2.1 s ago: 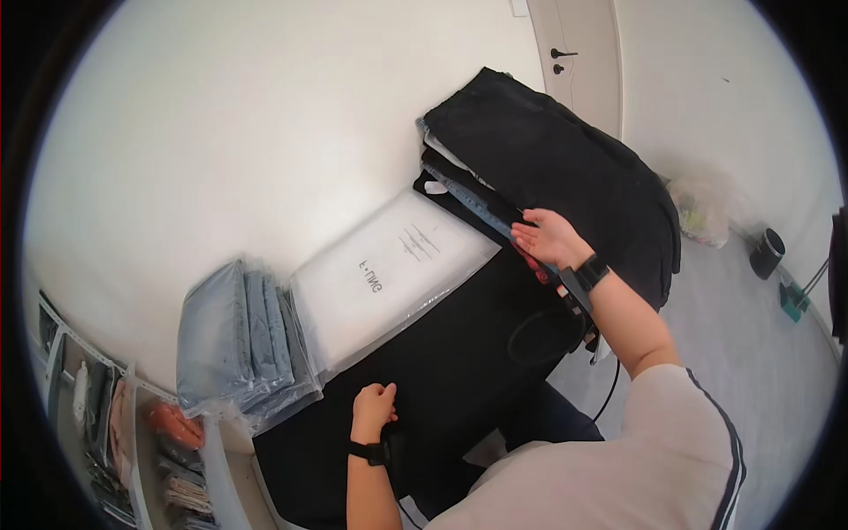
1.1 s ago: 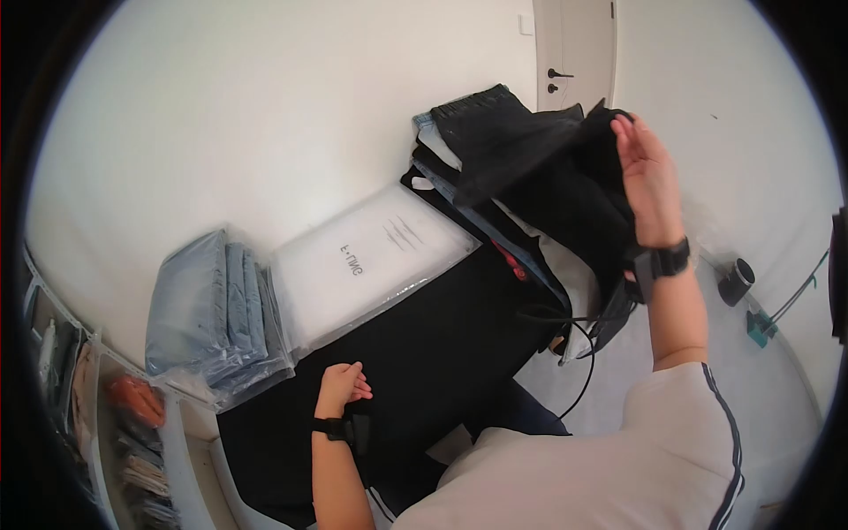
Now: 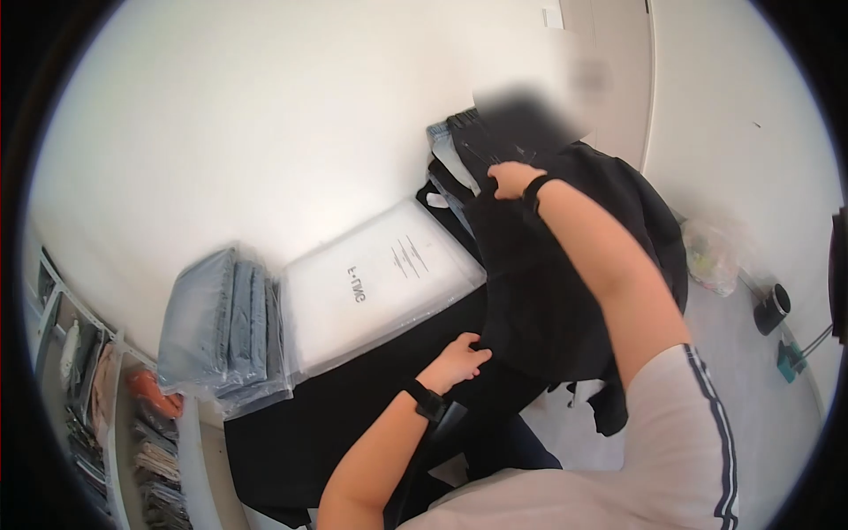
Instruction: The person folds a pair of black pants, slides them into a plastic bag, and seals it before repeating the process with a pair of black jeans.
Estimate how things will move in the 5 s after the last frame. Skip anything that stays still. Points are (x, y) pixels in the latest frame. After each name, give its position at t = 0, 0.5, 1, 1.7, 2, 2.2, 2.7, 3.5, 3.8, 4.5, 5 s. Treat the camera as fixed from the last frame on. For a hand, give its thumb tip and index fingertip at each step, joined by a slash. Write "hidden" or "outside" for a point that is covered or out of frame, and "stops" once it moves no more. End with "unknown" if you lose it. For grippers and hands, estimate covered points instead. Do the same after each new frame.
black cargo pants: (550, 272) (563, 283) (629, 355) (687, 486) outside outside (682, 473) (714, 398) (701, 435) (718, 446) (714, 455)
left hand: (491, 353)/(479, 341) (508, 349)/(497, 346) (512, 333)/(493, 291) (619, 423)/(659, 377) (588, 509)/(631, 488) outside (636, 416)/(632, 387) (707, 358)/(696, 348) (732, 394)/(721, 366) (722, 384)/(718, 371) (708, 376)/(704, 359)
right hand: (498, 194)/(493, 178) (520, 172)/(520, 163) (772, 202)/(763, 184) (780, 462)/(787, 444) unknown

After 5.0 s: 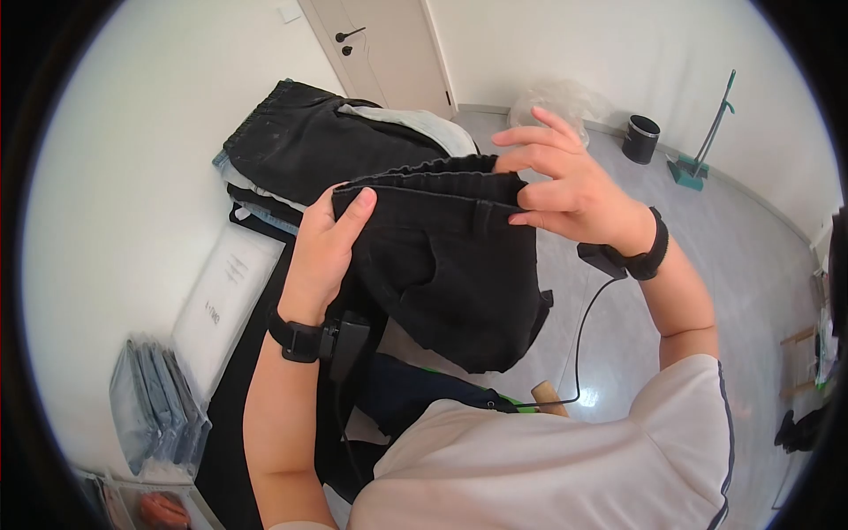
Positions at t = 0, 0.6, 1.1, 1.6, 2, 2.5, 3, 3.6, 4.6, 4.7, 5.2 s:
black cargo pants: (450, 258) (469, 275) (461, 284) (445, 285) (445, 284) (459, 322) (463, 286) (399, 286) (190, 462) (202, 473) (135, 396)
left hand: (365, 193)/(375, 185) (395, 195)/(402, 186) (422, 226)/(413, 215) (393, 231)/(386, 220) (377, 227)/(373, 214) (424, 290)/(425, 233) (423, 241)/(425, 204) (278, 244)/(269, 198) unknown
right hand: (520, 224)/(544, 207) (519, 191)/(538, 176) (501, 258)/(490, 186) (498, 244)/(497, 201) (492, 241)/(480, 218) (427, 281)/(430, 267) (543, 280)/(533, 273) (523, 275)/(526, 261) (481, 192)/(470, 173) (432, 192)/(419, 180) (280, 118)/(261, 114)

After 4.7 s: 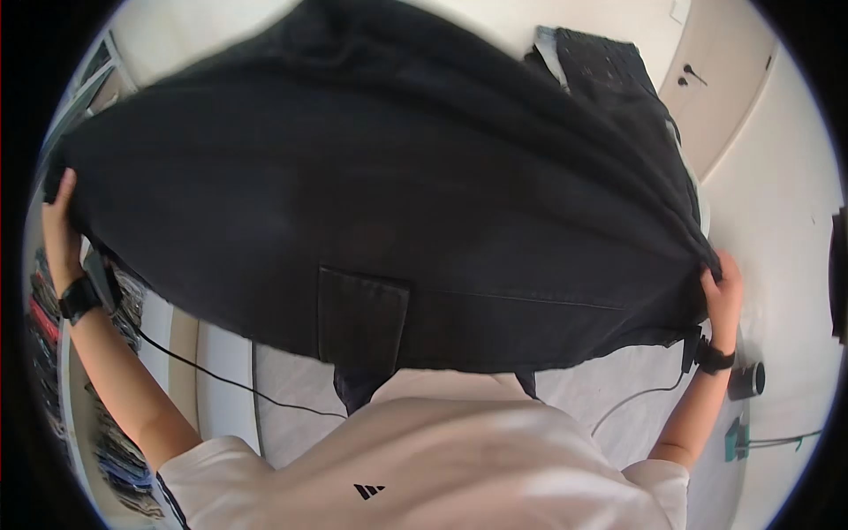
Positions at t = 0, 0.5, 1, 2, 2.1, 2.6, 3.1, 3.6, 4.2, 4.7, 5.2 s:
black cargo pants: (384, 205) (327, 66) (387, 184) (419, 161) (419, 214) (413, 188) (411, 206) (375, 191) (376, 194) (389, 180) (378, 185)
left hand: (71, 172)/(76, 161) (159, 177)/(158, 165) (196, 260)/(200, 250) (222, 198)/(205, 184) (252, 166)/(244, 147) (384, 179)/(376, 157) (388, 187)/(377, 160) (317, 265)/(349, 232) (320, 269)/(331, 234) (314, 257)/(320, 240) (320, 207)/(318, 214)
right hand: (707, 266)/(710, 250) (679, 97)/(674, 77) (616, 203)/(602, 171) (604, 160)/(616, 153) (600, 149)/(624, 151) (610, 114)/(625, 129) (598, 149)/(617, 151) (405, 258)/(373, 225) (412, 256)/(382, 229) (422, 241)/(414, 226) (423, 205)/(437, 210)

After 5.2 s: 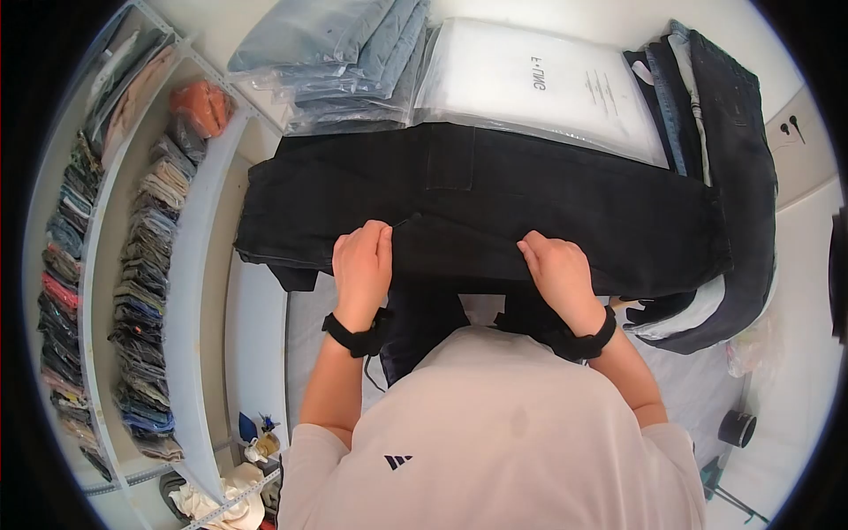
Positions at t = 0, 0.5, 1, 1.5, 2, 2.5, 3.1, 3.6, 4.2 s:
black cargo pants: (470, 209) (505, 207) (517, 212) (526, 215) (511, 203) (542, 174) (513, 203) (459, 196) (449, 199)
left hand: (391, 229)/(387, 235) (447, 247)/(440, 208) unknown
right hand: (522, 246)/(537, 256) (531, 252)/(545, 256) (679, 280)/(688, 274) (724, 250)/(720, 252) (707, 236)/(704, 227) (782, 186)/(769, 172) (720, 208)/(709, 202) (499, 230)/(485, 177) (481, 240)/(468, 187)

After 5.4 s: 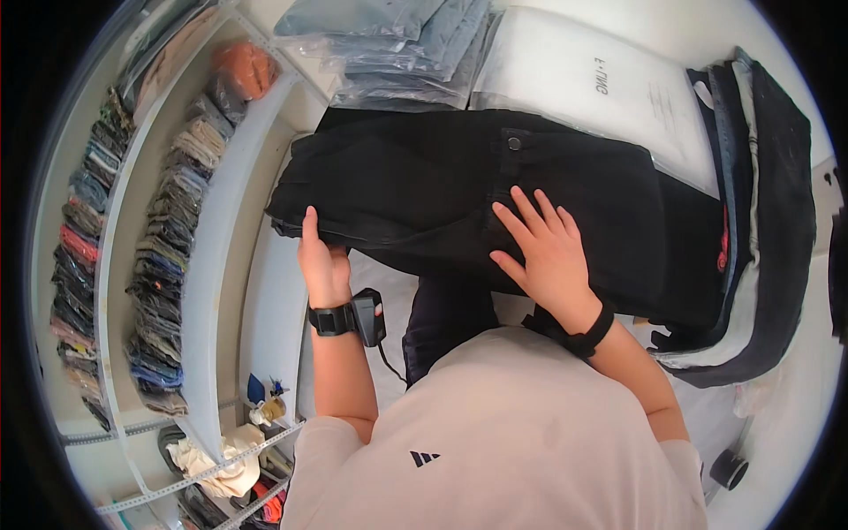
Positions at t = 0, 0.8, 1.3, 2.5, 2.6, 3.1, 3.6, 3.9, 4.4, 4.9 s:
black cargo pants: (470, 199) (589, 205) (583, 208) (624, 239) (654, 260) (673, 287) (673, 289) (697, 308) (789, 386) (774, 398)
clear printed plastic bag: (603, 82) (603, 82) (603, 82) (603, 82) (603, 82) (603, 82) (629, 90) (634, 104) (627, 163) (615, 163)
left hand: (309, 209)/(322, 202) (555, 288)/(594, 235) (476, 255)/(521, 228) (504, 117)/(508, 132) (503, 113)/(503, 108) (488, 93)/(488, 93) (501, 88)/(498, 90) (555, 161)/(548, 157) (668, 259)/(669, 233) (522, 248)/(544, 201)
right hand: (499, 253)/(500, 207) (514, 251)/(516, 215) (631, 274)/(650, 240) (684, 311)/(681, 262) (701, 341)/(702, 294) (699, 370)/(694, 358) (696, 367)/(688, 351) (728, 380)/(731, 350) (774, 481)/(782, 457) (773, 467)/(777, 444)

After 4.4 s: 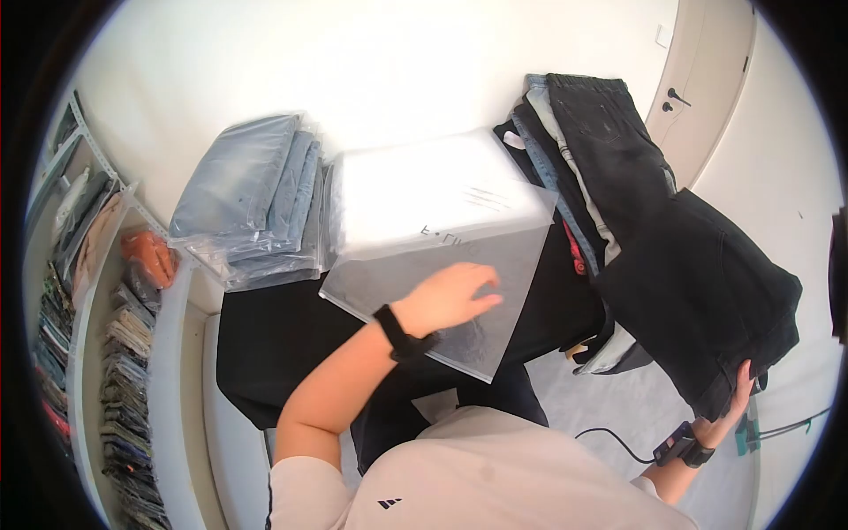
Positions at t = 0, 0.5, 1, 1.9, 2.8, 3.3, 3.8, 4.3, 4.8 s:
black cargo pants: (698, 298) (696, 318) (701, 318) (681, 315) (493, 319) (531, 304) (544, 306) (552, 326) (589, 320)
clear printed plastic bag: (444, 252) (437, 256) (450, 240) (451, 245) (465, 240) (465, 240) (465, 240) (465, 240) (451, 250)
left hand: (496, 305)/(491, 285) (395, 356)/(396, 314) (463, 333)/(451, 313) (439, 338)/(445, 330) (449, 344)/(429, 311) (503, 353)/(491, 288) (563, 383)/(561, 321) (487, 356)/(491, 342) (427, 334)/(431, 330)
right hand: (751, 363)/(746, 341) (742, 356)/(734, 339) (747, 363)/(734, 344) (736, 361)/(718, 338) (564, 329)/(553, 316) (547, 334)/(543, 313) (577, 319)/(556, 321) (578, 334)/(563, 335) (619, 333)/(599, 330)

